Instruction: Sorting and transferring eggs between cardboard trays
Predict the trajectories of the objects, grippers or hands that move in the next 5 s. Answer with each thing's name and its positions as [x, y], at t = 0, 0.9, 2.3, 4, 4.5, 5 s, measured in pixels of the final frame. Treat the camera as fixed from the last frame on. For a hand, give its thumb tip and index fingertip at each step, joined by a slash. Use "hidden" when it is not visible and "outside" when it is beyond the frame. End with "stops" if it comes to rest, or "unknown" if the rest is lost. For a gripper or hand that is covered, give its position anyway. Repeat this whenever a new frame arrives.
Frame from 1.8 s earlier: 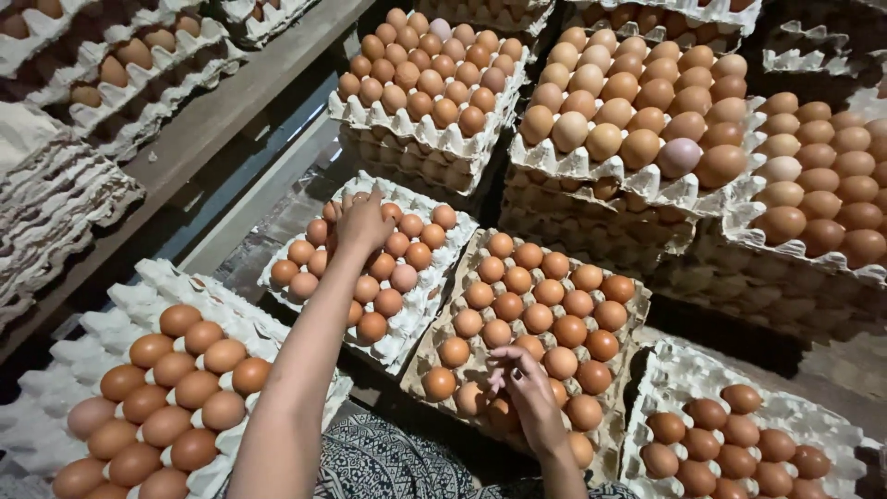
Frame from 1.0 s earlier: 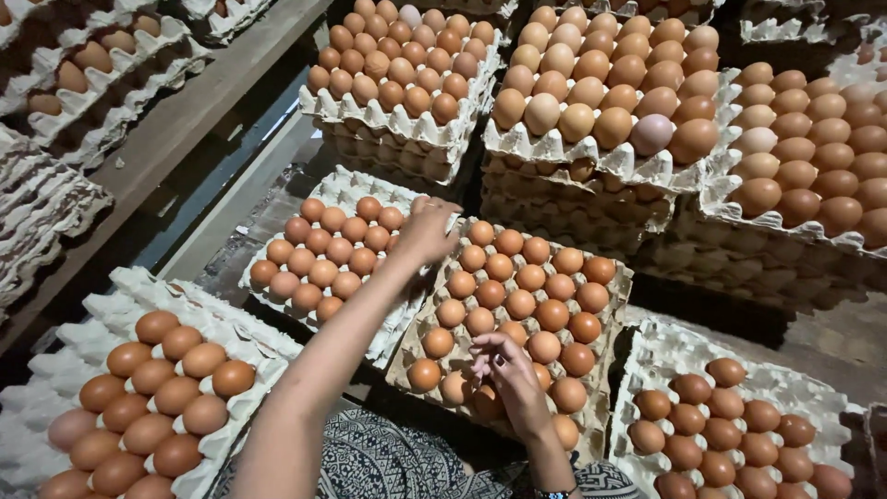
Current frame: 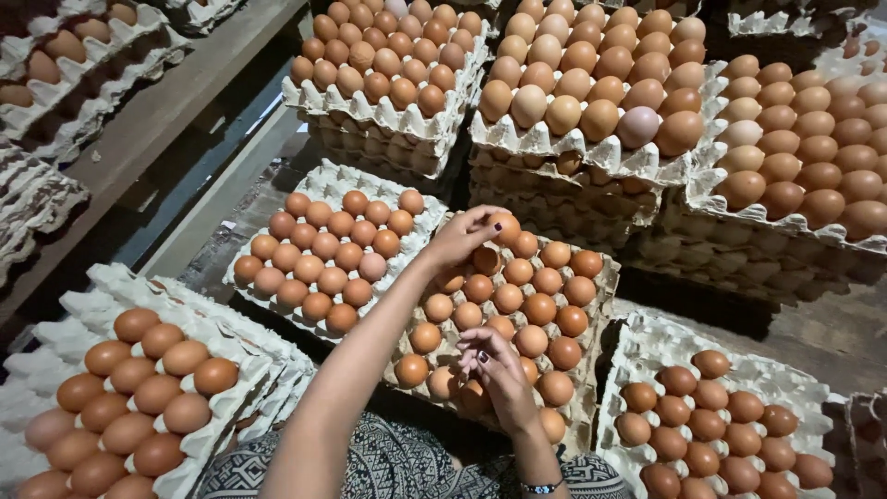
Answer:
brown egg: [503, 229] [413, 330] [344, 424] [278, 160] [332, 186] [336, 196]
left hand: [497, 231]/[506, 218] [400, 313]/[434, 309] [336, 402]/[361, 382] [294, 168]/[278, 156] [338, 193]/[335, 175] [331, 193]/[337, 185]
right hand: [482, 361]/[464, 333] [469, 371]/[458, 343] [400, 444]/[399, 414] [407, 428]/[411, 412] unknown

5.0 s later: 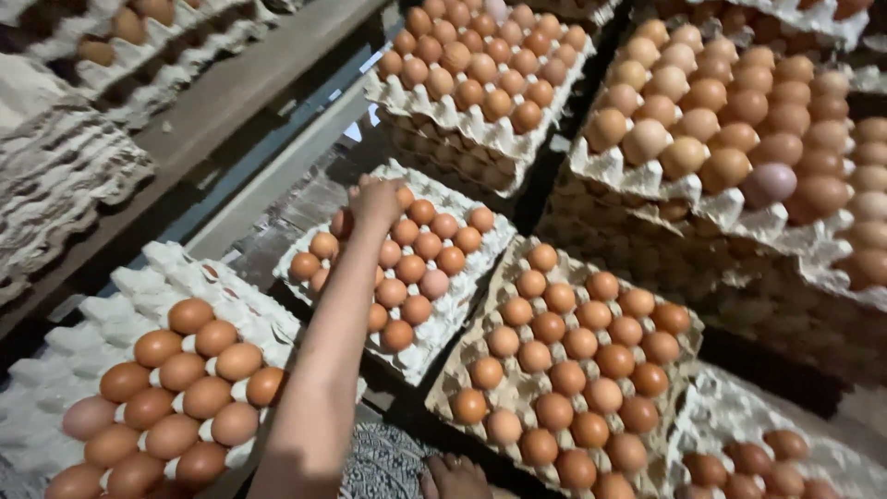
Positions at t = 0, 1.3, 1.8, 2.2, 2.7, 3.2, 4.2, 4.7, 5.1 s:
brown egg: [547, 327] [547, 327] [552, 322] [530, 366] [438, 446] [417, 448] [464, 192] stops
left hand: [396, 195]/[402, 187] [537, 355]/[531, 330] [552, 332]/[545, 304] [532, 394]/[548, 340] [437, 412]/[445, 427] [361, 409]/[357, 385] [437, 412]/[440, 404] stops
right hand: [424, 480]/[430, 463] [425, 467]/[429, 452] [424, 464]/[430, 452] [426, 465]/[430, 450] [455, 444]/[428, 453] [438, 426]/[414, 414] [472, 205]/[468, 181] [469, 221]/[465, 195] [574, 282]/[572, 251]

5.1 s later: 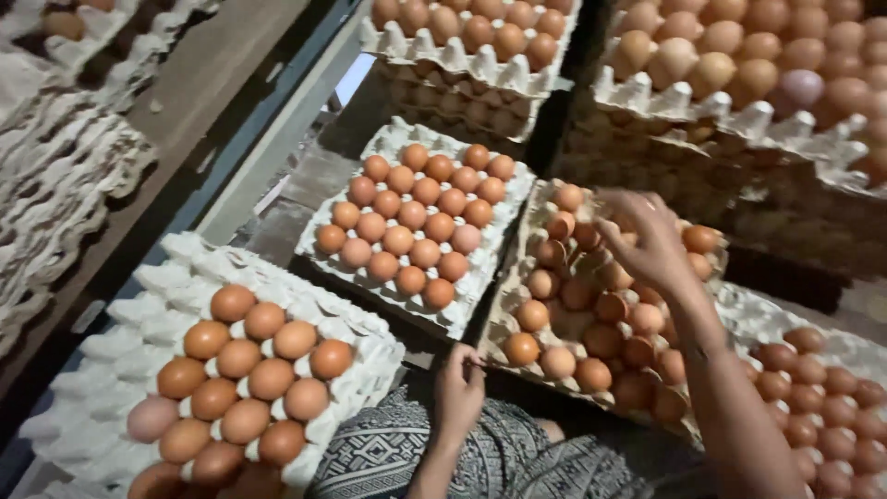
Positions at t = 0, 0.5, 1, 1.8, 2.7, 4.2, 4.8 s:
brown egg: [648, 294] [648, 294] [648, 294] [642, 282] [560, 340] [455, 207] [391, 143]
left hand: [475, 372]/[479, 362] [465, 369]/[469, 361] [469, 369]/[471, 359] [471, 374]/[472, 370] [475, 380]/[484, 372] [485, 373]/[475, 341] [486, 363]/[480, 301]
right hand: [605, 227]/[600, 197] [690, 376]/[692, 359] [640, 353]/[643, 346] [631, 288]/[646, 278] [566, 340]/[560, 314] [461, 210]/[460, 186] [395, 150]/[389, 134]

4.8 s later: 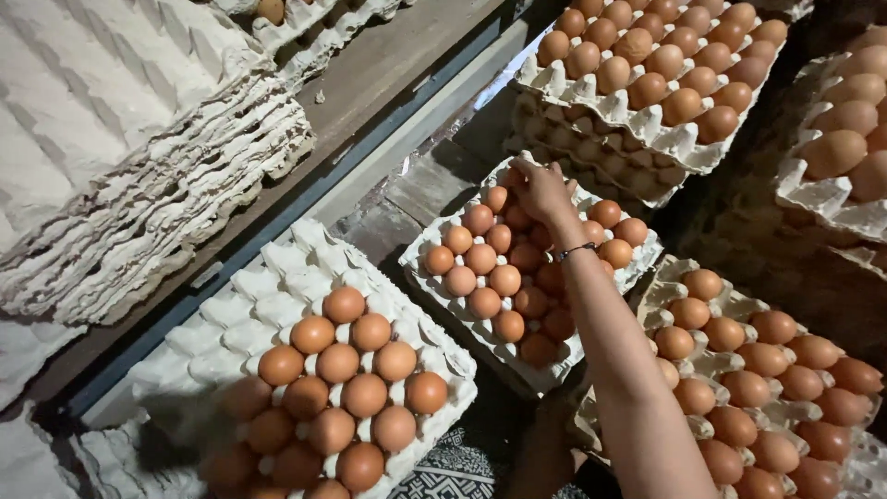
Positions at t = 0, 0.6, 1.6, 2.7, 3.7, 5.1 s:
brown egg: [718, 462] [718, 462] [718, 462] [697, 435] outside [554, 474]
left hand: [591, 441]/[596, 372] [589, 432]/[578, 384] [575, 430]/[555, 392] [698, 448]/[675, 409] outside [502, 393]/[517, 384]
right hand: [514, 184]/[510, 167] [518, 193]/[501, 169] outside outside/[784, 489] outside/[790, 495] [570, 447]/[552, 437]

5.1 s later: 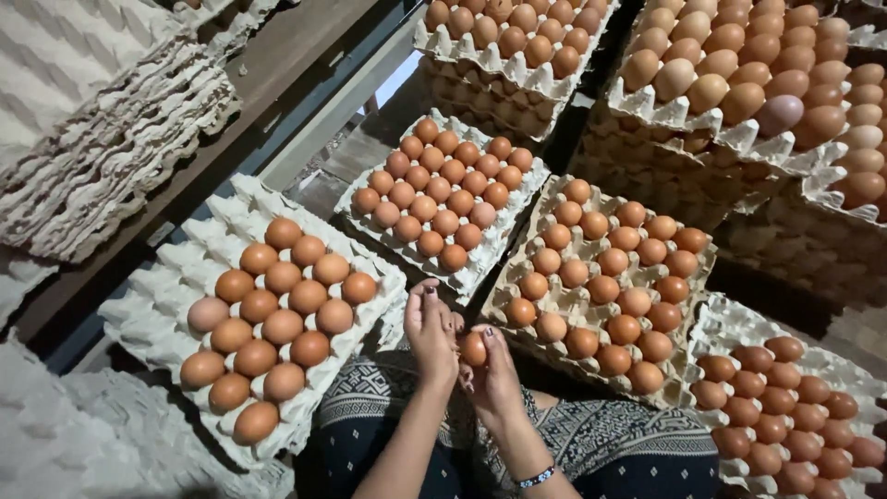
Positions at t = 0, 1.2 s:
brown egg: [475, 348] [481, 133]
left hand: [429, 293]/[440, 284] [472, 261]/[427, 243]
right hand: [490, 331]/[477, 328] [495, 143]/[476, 124]

